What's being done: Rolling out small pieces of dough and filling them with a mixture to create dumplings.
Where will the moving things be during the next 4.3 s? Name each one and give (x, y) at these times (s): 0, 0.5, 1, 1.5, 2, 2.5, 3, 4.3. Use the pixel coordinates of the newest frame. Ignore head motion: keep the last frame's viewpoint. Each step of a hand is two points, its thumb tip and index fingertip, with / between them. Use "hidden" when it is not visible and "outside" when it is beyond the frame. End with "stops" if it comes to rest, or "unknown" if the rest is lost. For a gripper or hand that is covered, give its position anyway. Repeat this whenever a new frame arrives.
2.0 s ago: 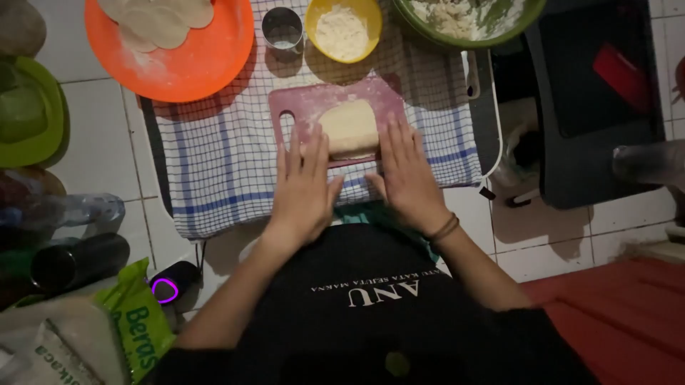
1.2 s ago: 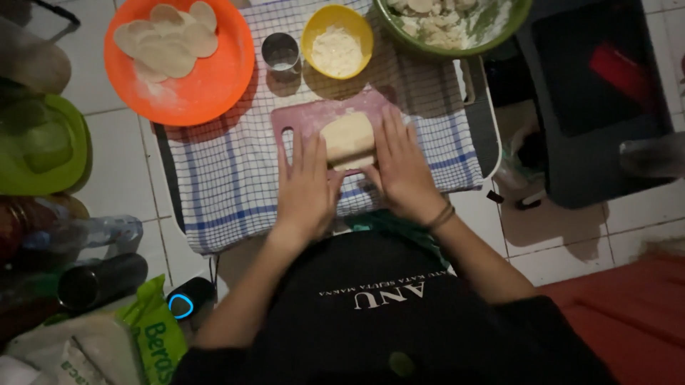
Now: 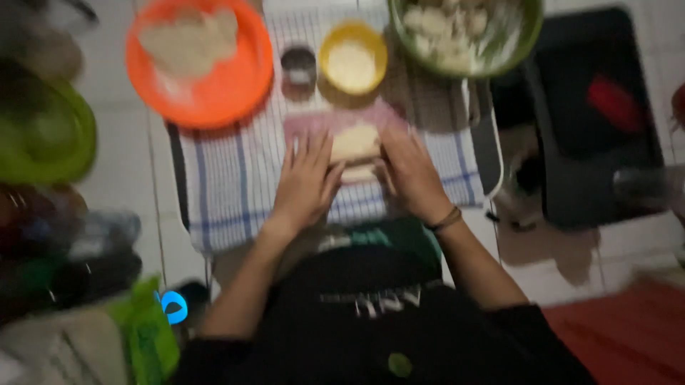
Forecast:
wooden rolling pin: (353, 163) (398, 141) (417, 100) (413, 102) (410, 110) stops
left hand: (344, 170)/(331, 137) (329, 166)/(323, 140) (329, 164)/(326, 145) (316, 152)/(310, 138) (308, 104)/(298, 72) (313, 107)/(307, 87) (312, 110)/(303, 82) (313, 114)/(309, 84)
right hand: (378, 162)/(382, 130) (414, 157)/(418, 143) (426, 126)/(432, 108) (413, 133)/(417, 116) (427, 144)/(422, 128) (427, 136)/(425, 120) (426, 141)/(425, 123) (425, 142)/(423, 127)

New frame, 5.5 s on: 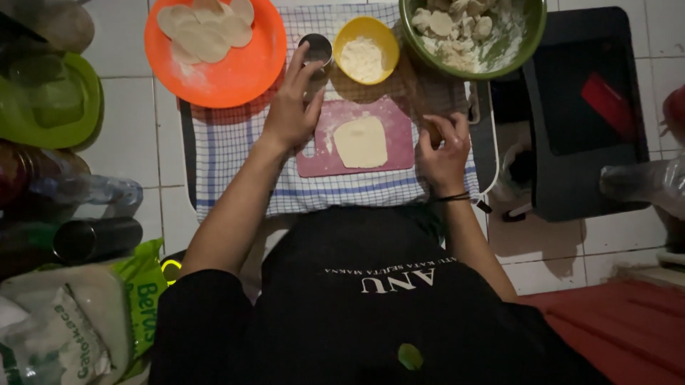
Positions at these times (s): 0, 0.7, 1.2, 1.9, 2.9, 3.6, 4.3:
round metal dough cutter: (315, 51) (316, 66) (365, 130) (359, 141) stops
left hand: (321, 96)/(322, 66) (329, 86)/(323, 85) (364, 151)/(360, 139) (353, 140)/(355, 119) (346, 140)/(349, 128) (354, 123)/(349, 121) (357, 124)/(347, 126)
right hand: (425, 134)/(427, 119) (427, 128)/(428, 115) (364, 156)/(373, 108) (351, 164)/(361, 120) (354, 155)/(362, 123) (352, 153)/(360, 118) (369, 134)/(363, 121)

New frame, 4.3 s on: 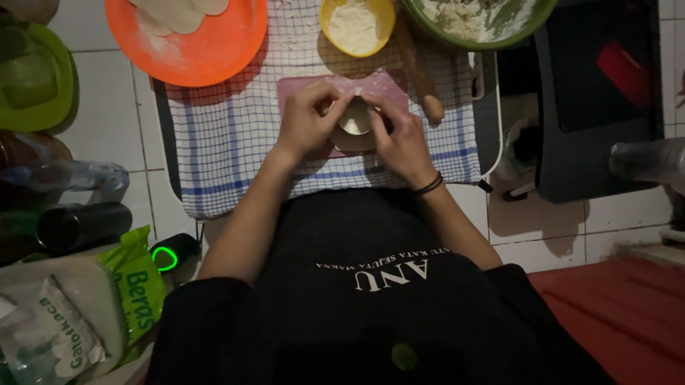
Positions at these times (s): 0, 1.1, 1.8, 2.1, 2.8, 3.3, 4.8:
left hand: (354, 100)/(343, 102) (362, 94)/(352, 101) (363, 96)/(354, 102) (363, 97)/(355, 103) (363, 97)/(353, 101) (358, 159)/(342, 91) (353, 136)/(352, 100)
right hand: (366, 111)/(359, 96) (366, 107)/(367, 104) (370, 111)/(370, 106) (369, 110)/(368, 104) (370, 112)/(369, 104) (373, 108)/(372, 106) (352, 137)/(348, 105)

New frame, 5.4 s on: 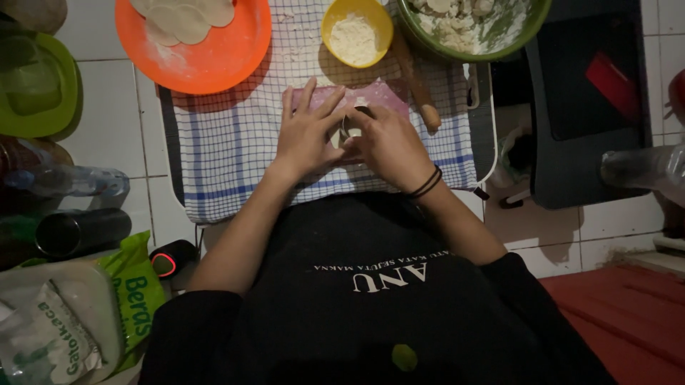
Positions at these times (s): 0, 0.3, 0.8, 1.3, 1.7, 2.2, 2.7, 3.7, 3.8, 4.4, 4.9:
round metal dough cutter: (359, 123) (358, 124) (358, 125) (360, 124) (359, 127) (342, 114) (302, 53) (303, 47) stops
left hand: (350, 142)/(352, 107) (353, 142)/(352, 107) (346, 148)/(353, 107) (343, 152)/(352, 105) (351, 153)/(352, 104) (359, 133)/(342, 86) (310, 74)/(295, 32) (354, 151)/(347, 113) stops
right hand: (350, 143)/(348, 121) (348, 145)/(345, 120) (354, 143)/(344, 124) (357, 139)/(348, 109) (363, 131)/(365, 102) (386, 104)/(381, 93) (373, 112)/(372, 106) (352, 143)/(357, 122) (353, 143)/(358, 120) (351, 139)/(358, 121) (358, 141)/(364, 121)

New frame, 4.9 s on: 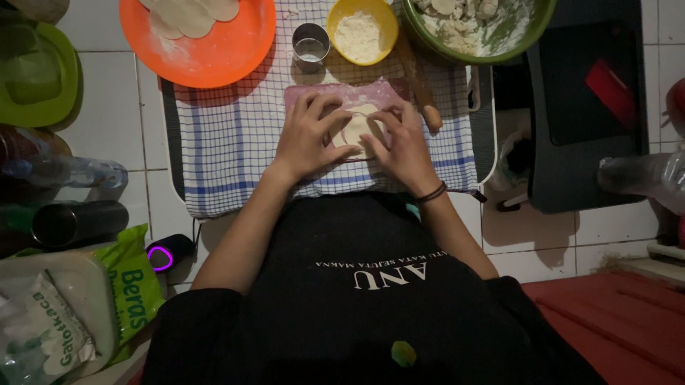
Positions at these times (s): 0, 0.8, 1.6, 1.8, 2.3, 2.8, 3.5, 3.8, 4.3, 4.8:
round dough wrapper: (358, 129) (360, 135) (360, 137) (361, 138) (361, 134) (356, 131) (356, 132) (358, 132) (361, 132) (225, 75)
left hand: (358, 147)/(351, 116) (358, 150)/(358, 121) (358, 150)/(356, 123) (359, 150)/(353, 128) (355, 138)/(349, 134) (350, 129)/(352, 122) (355, 123)/(353, 114) (357, 121)/(358, 113) (350, 121)/(353, 114) (186, 73)/(183, 62)
right hand: (362, 140)/(369, 120) (365, 153)/(374, 124) (363, 152)/(368, 130) (362, 151)/(366, 133) (363, 139)/(363, 118) (366, 128)/(368, 118) (364, 129)/(363, 121) (367, 127)/(365, 120) (366, 129)/(362, 121) (215, 54)/(213, 48)

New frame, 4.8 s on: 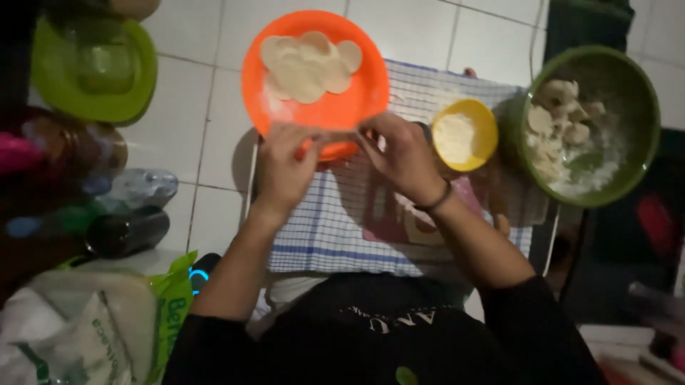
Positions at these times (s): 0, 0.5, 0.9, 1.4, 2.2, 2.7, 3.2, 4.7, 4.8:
flattened dough sheet: (418, 218) (418, 218) (418, 218) (418, 218) (445, 218) (446, 224) (442, 219) stops
round dough wrapper: (338, 136) (291, 90) (304, 83) stops
left hand: (320, 141)/(324, 134) (275, 82)/(265, 73) (358, 165)/(352, 158) (428, 217)/(433, 195) (446, 211)/(445, 195) (445, 232)/(439, 227) (445, 227)/(437, 224) (440, 252)/(448, 225) (440, 253)/(447, 227)
right hand: (357, 136)/(359, 133) (310, 101)/(307, 81) (408, 196)/(406, 184) (490, 225)/(498, 221) (469, 211)/(479, 206) (475, 234)/(471, 236) (472, 235)/(463, 233) (460, 230)/(474, 217) (459, 229)/(472, 218)

